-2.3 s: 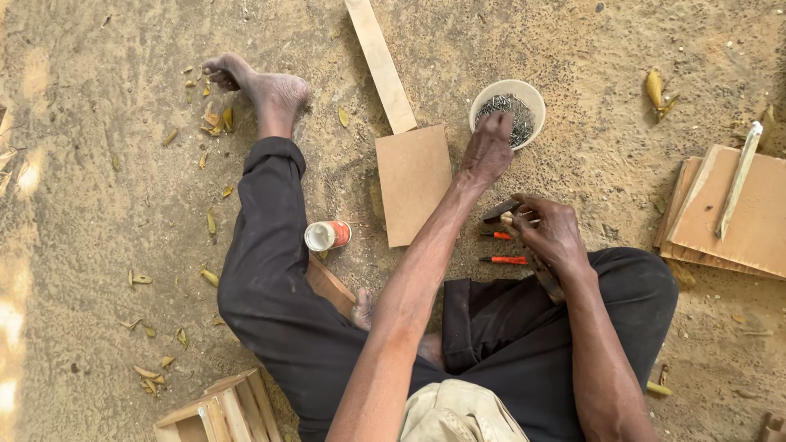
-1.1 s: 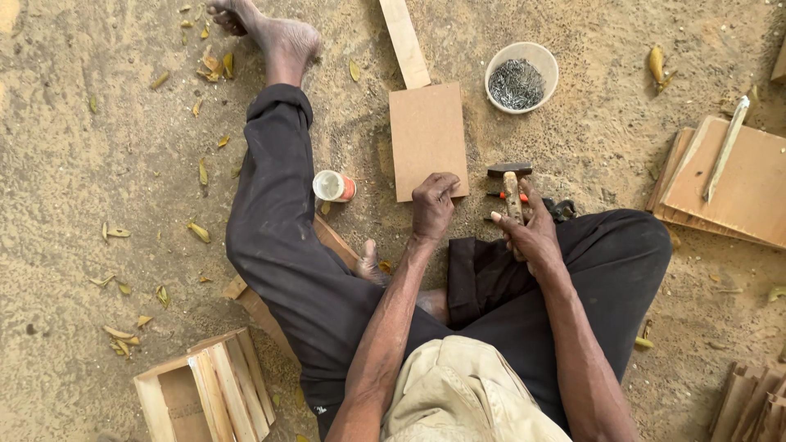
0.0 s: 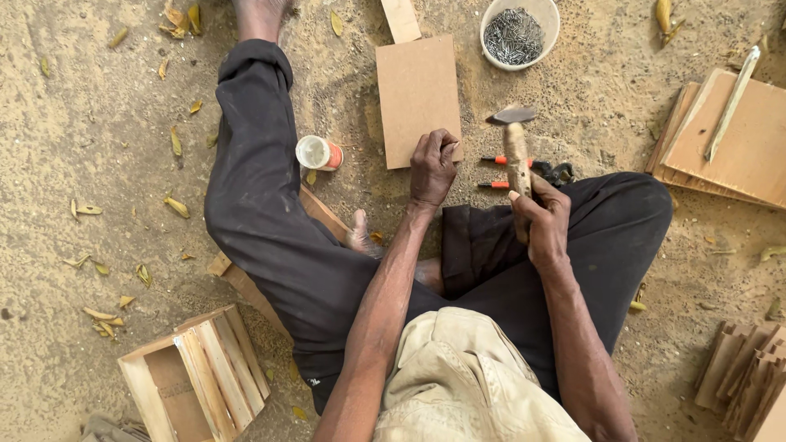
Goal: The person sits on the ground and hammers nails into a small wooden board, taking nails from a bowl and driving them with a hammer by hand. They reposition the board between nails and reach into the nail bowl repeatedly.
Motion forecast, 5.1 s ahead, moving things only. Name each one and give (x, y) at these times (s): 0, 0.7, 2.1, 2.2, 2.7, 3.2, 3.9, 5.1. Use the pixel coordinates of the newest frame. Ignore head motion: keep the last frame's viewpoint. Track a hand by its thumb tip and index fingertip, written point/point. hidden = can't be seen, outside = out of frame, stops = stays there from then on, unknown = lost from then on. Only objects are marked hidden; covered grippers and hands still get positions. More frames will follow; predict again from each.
hammer with wooden handle: (517, 160) (512, 158) (493, 161) (492, 160) (495, 157) (516, 148) (534, 142) (533, 141)
left hand: (452, 141)/(448, 137) (453, 141)/(449, 135) (454, 147)/(447, 132) (455, 151)/(445, 129) (457, 147)/(457, 139) (459, 136)/(465, 130) (505, 38)/(510, 44) (444, 119)/(445, 118)
right hand: (510, 192)/(514, 164) (504, 200)/(525, 162) (504, 204)/(503, 169) (502, 204)/(504, 170) (505, 200)/(508, 165) (511, 188)/(530, 155) (521, 165)/(540, 144) (519, 161)/(537, 143)

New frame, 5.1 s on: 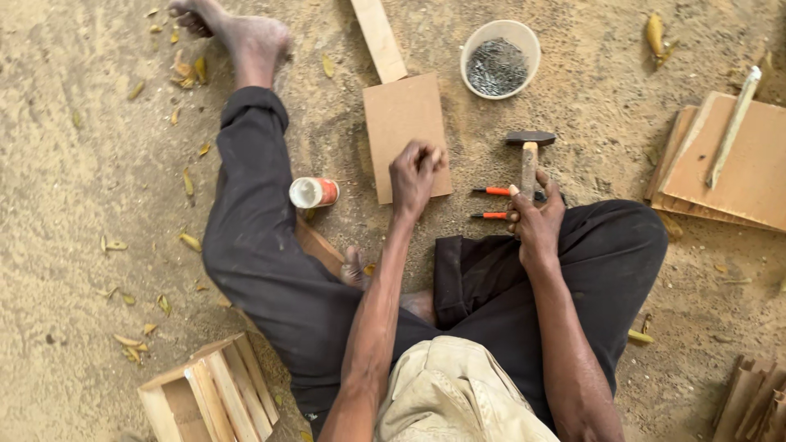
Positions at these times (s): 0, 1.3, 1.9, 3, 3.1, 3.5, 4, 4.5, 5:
hammer with wooden handle: (528, 169) (528, 174) (502, 190) (472, 204) (475, 199) (480, 196) (482, 193) (472, 189) (468, 188)
left hand: (437, 152)/(438, 150) (449, 173)/(448, 164) (443, 173)/(436, 161) (442, 171)/(438, 163) (443, 171)/(441, 166) (453, 176)/(442, 162) (439, 183)/(438, 162) (434, 177)/(438, 161) (442, 179)/(437, 162)
right hand: (513, 190)/(533, 171) (514, 194)/(539, 169) (494, 234)/(517, 195) (487, 245)/(485, 211) (486, 243)/(487, 210) (493, 237)/(496, 205) (486, 238)/(496, 203) (480, 232)/(488, 205) (480, 229)/(480, 199)

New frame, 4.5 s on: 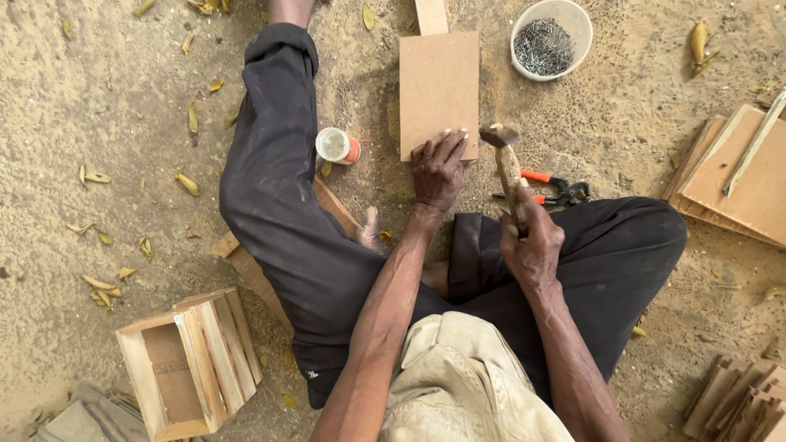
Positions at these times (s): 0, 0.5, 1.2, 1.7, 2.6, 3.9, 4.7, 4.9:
hammer with wooden handle: (507, 167) (500, 167) (506, 169) (498, 167) (513, 163) (517, 160) (552, 157) (551, 157)
small brown wooden board: (438, 97) (438, 97) (438, 97) (438, 97) (438, 97) (438, 97) (440, 116) (439, 116)
left hand: (457, 155)/(465, 139) (467, 158)/(465, 139) (462, 156)/(464, 133) (467, 156)/(461, 128) (457, 157)/(459, 128) (475, 160)/(461, 128) (466, 122)/(445, 48) (472, 110)/(458, 41)
right hand: (506, 211)/(523, 184) (503, 210)/(512, 178) (508, 207)/(522, 180) (503, 210)/(511, 182) (514, 205)/(527, 177) (517, 197)/(526, 173) (530, 177)/(556, 162) (529, 179)/(554, 162)

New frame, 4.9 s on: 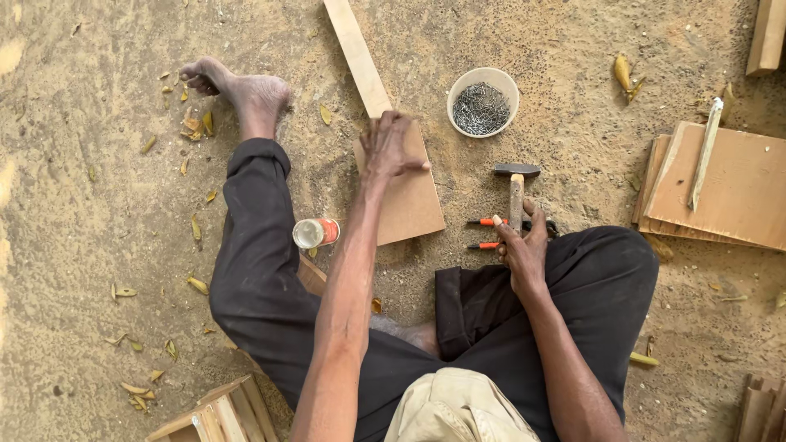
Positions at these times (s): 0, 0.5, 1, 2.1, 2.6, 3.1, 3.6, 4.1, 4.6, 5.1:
hammer with wooden handle: (516, 199) (513, 201) (512, 200) (512, 201) (514, 201) (514, 201) (514, 197) (503, 196) (496, 191) (493, 193)
left hand: (435, 168)/(410, 113) (483, 101)/(485, 113) (483, 92)/(484, 82) (423, 132)/(425, 124) (406, 135)/(406, 124) (423, 123)/(424, 118) (402, 137)/(404, 134) (402, 143)/(402, 140) (393, 157)/(390, 154) (390, 161)/(388, 159)
right hand: (499, 224)/(522, 202) (493, 222)/(519, 205) (492, 220)/(517, 204) (493, 222)/(519, 205) (493, 221)/(519, 206) (494, 225)/(520, 209) (489, 228)/(510, 211) (475, 217)/(496, 203) (462, 215)/(486, 200) (464, 227)/(491, 192)

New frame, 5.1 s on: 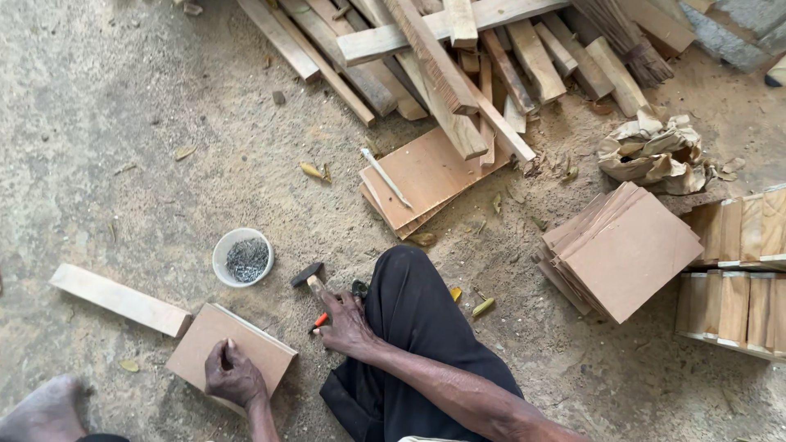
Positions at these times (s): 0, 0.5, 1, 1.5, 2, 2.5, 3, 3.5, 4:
hammer with wooden handle: (319, 291) (330, 286) (300, 283) (228, 275) (250, 261) (309, 292) (305, 293) stops
left hand: (228, 342)/(224, 342) (221, 327)/(215, 325) (215, 309)/(204, 306) (216, 306)/(205, 305) (219, 305)/(206, 303) (217, 306)/(207, 303) (239, 254)/(237, 239) (266, 249)/(271, 239) (251, 251)/(249, 244)
right hand: (323, 332)/(318, 292) (335, 319)/(337, 290) (316, 317)/(312, 280) (241, 308)/(238, 296) (260, 304)/(269, 286) (328, 312)/(328, 289) (325, 313)/(331, 299) (314, 319)/(324, 304) (318, 318)/(323, 303)

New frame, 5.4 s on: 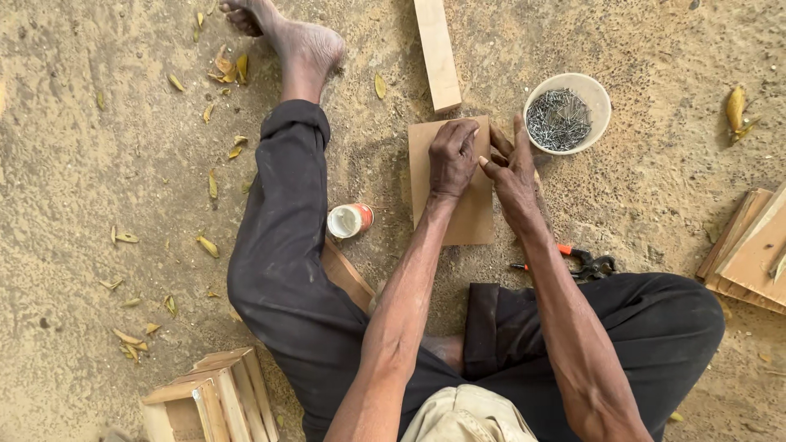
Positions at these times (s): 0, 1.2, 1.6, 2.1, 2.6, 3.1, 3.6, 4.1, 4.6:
hammer with wooden handle: (507, 150) (530, 165) (527, 152) (516, 146) (520, 142) (523, 135) (511, 145) (510, 140) (520, 140)
left hand: (472, 131)/(474, 122) (480, 126)/(477, 115) (481, 125)/(475, 115) (480, 128)/(472, 113) (486, 130)/(473, 110) (491, 154)/(466, 114) stops
right hand: (482, 159)/(522, 114) (521, 211)/(546, 173) (521, 196)/(543, 158) (521, 191)/(530, 166) (524, 191)/(535, 161) (531, 185)/(536, 155) (533, 187)/(527, 157) (527, 185)/(520, 156) (528, 186)/(528, 159)

